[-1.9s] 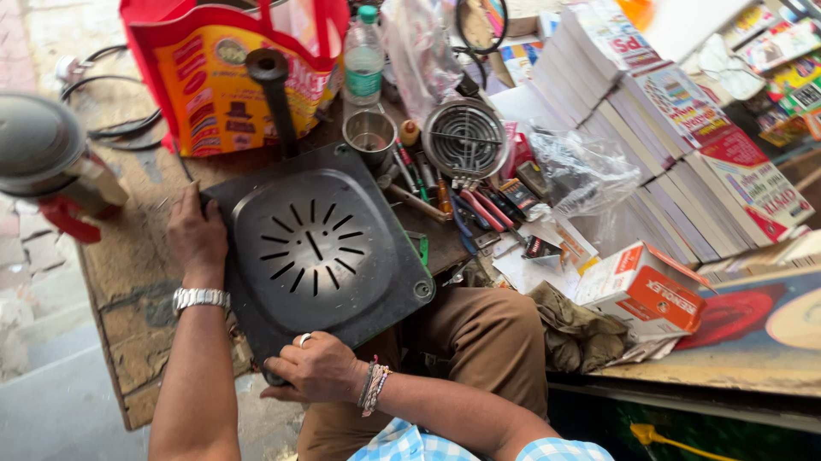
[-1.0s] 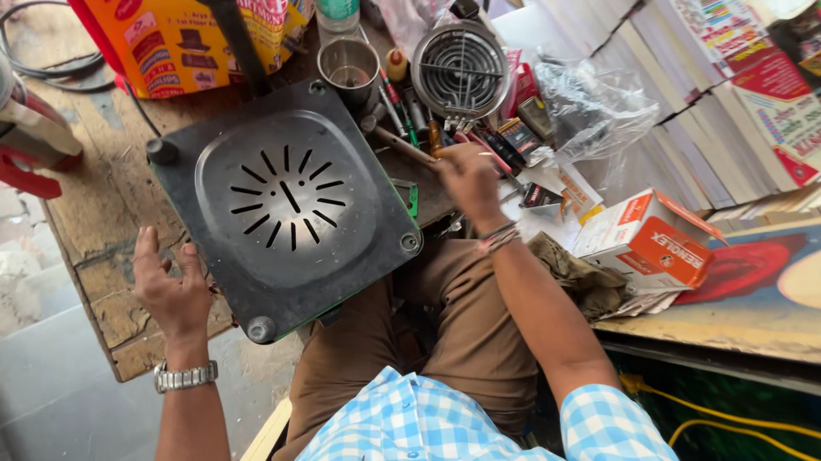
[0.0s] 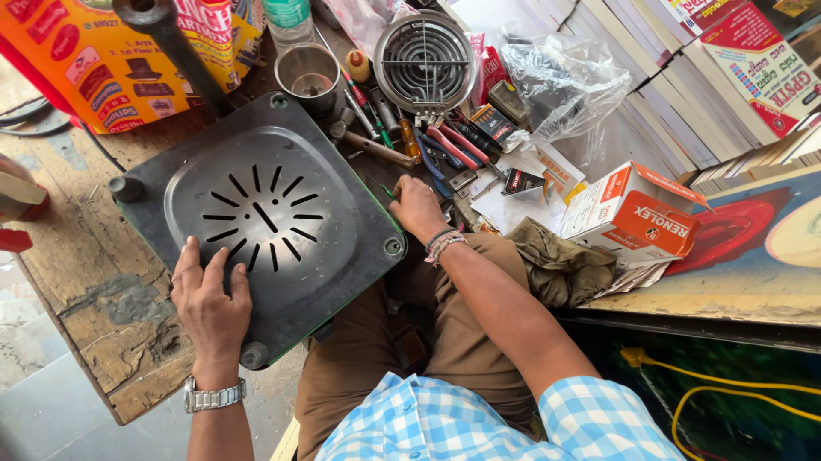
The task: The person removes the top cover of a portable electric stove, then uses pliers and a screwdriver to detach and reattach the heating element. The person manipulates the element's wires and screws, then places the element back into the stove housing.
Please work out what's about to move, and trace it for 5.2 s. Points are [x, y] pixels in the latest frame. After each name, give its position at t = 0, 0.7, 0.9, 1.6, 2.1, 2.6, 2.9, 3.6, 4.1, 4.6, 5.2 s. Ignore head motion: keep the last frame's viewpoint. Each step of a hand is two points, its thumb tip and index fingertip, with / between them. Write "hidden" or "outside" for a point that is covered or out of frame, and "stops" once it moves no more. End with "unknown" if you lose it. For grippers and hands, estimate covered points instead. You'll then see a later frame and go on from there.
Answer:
left hand: [241, 266]/[223, 250] [246, 265]/[229, 246] [233, 273]/[225, 260] [249, 246]/[197, 221] [249, 248]/[212, 221] [243, 252]/[207, 223] [243, 242]/[207, 215] [247, 236]/[213, 211] [254, 240]/[214, 217] [280, 218]/[259, 182] [198, 172]/[183, 152]
right hand: [392, 204]/[399, 191] [411, 183]/[412, 178] [406, 188]/[409, 183] [264, 374]/[274, 333] [258, 369]/[273, 348] [269, 377]/[263, 352] [261, 365]/[261, 350] [267, 360]/[269, 337] [270, 373]/[273, 339] [284, 352]/[279, 343] [277, 355]/[278, 333]

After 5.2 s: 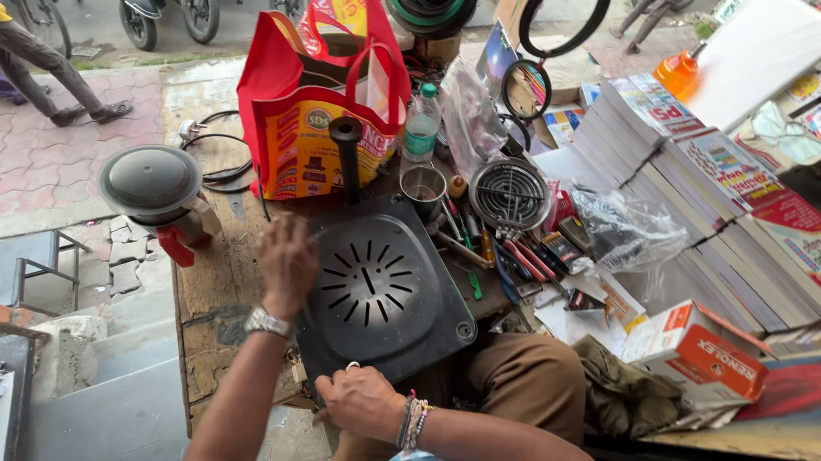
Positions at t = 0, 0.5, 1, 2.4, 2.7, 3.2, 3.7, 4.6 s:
left hand: [313, 239]/[308, 222] [293, 234]/[277, 226] [294, 234]/[274, 228] [304, 381]/[294, 372] [311, 386]/[306, 374] [309, 397]/[311, 379] [308, 404]/[316, 381] [320, 431]/[329, 388]
right hand: [325, 418]/[331, 396] [316, 429]/[326, 400] [319, 424]/[320, 407] [293, 408]/[285, 394] [295, 409]/[279, 394] [307, 407]/[303, 388] [305, 411]/[305, 401] [360, 381]/[347, 369]

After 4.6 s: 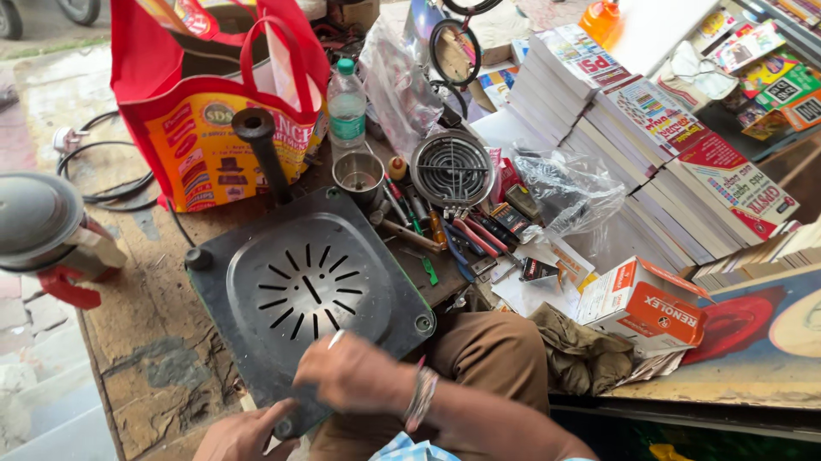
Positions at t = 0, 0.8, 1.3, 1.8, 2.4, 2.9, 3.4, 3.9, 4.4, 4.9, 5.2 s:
black round rubber foot: [285, 424] hidden hidden [197, 409] stops
left hand: [291, 445]/[294, 399] [310, 423]/[282, 417] [232, 357]/[221, 374] [216, 258]/[190, 245] [222, 258]/[198, 254] [216, 251]/[202, 253] [213, 253]/[199, 247] [213, 250]/[190, 249] [216, 241]/[187, 248] [218, 243]/[192, 246] [217, 243]/[193, 239]
right hand: [323, 392]/[306, 383] [366, 342]/[350, 336] [363, 338]/[350, 332] [366, 338]/[355, 335] [366, 346]/[356, 344] [366, 349]/[356, 347] [358, 346]/[350, 343] stops

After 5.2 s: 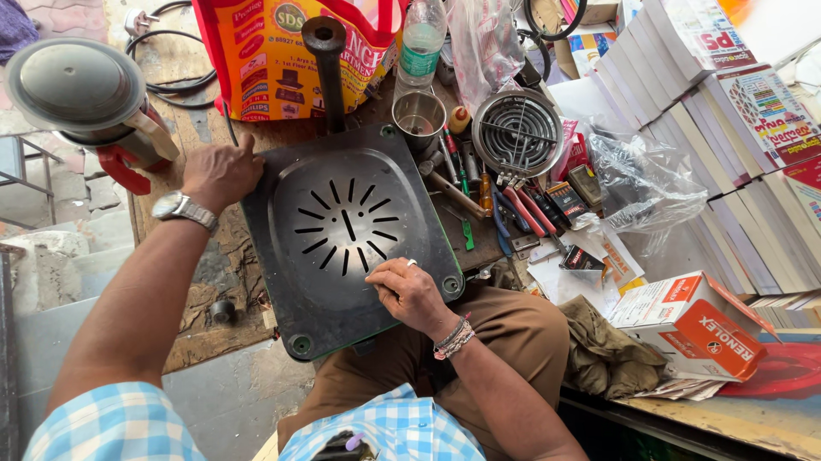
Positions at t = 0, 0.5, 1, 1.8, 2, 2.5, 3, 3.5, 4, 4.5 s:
left hand: [263, 160]/[242, 151] [258, 159]/[230, 160] [263, 154]/[236, 158] [261, 157]/[240, 147] [259, 162]/[245, 151] [258, 167]/[225, 141] [257, 165]/[237, 155] [263, 163]/[235, 165] [257, 157]/[240, 146] [259, 162]/[231, 160]

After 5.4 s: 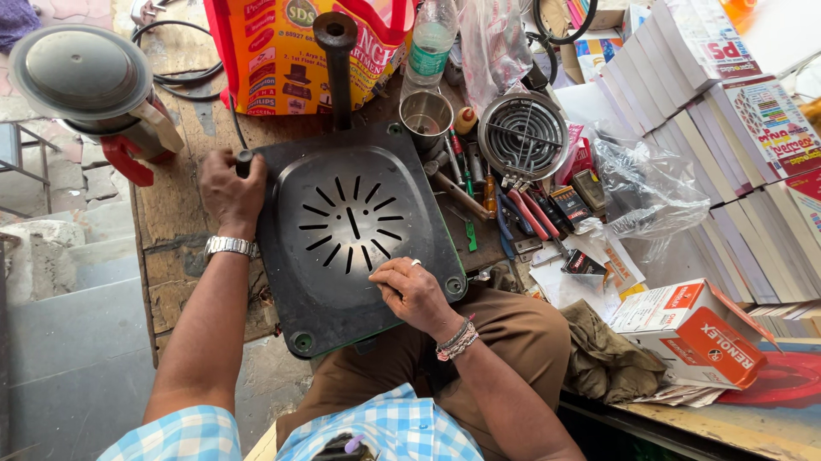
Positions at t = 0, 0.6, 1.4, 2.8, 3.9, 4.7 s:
black round rubber foot: [244, 161] [246, 160] [241, 162] [206, 161] [214, 162] [248, 159]
left hand: [257, 155]/[233, 154] [257, 158]/[243, 144] [257, 155]/[225, 160] [226, 166]/[201, 179] [228, 171]/[215, 158] [269, 155]/[236, 150]
right hand: [379, 285]/[374, 280] [379, 285]/[373, 280] [377, 286]/[371, 281] [352, 293]/[344, 285] [355, 293]/[347, 284] [383, 285]/[376, 280]

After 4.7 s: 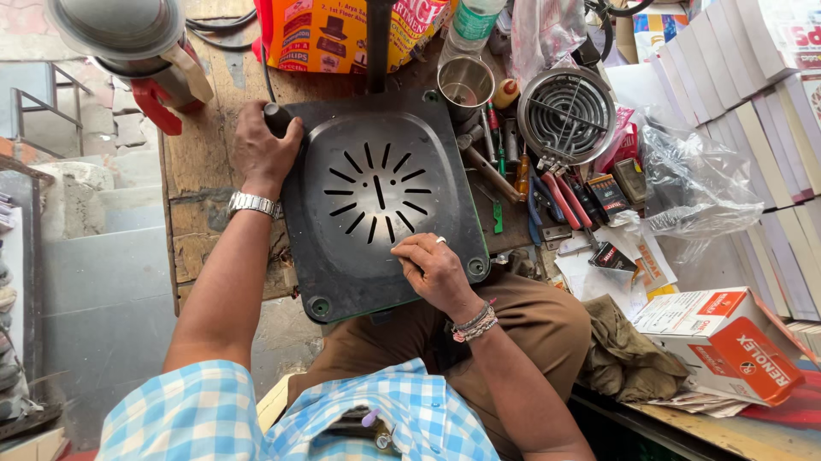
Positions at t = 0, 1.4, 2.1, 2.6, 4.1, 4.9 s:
black round rubber foot: [276, 117] hidden hidden hidden [270, 215] hidden
left hand: [297, 114]/[264, 106] [266, 212]/[254, 210] [279, 220]/[282, 224] [281, 227]/[285, 200] unknown
right hand: [402, 259]/[396, 252] [487, 225]/[492, 215] [484, 222]/[480, 215] [505, 219]/[495, 207] [487, 221]/[480, 213] [525, 201]/[531, 193]

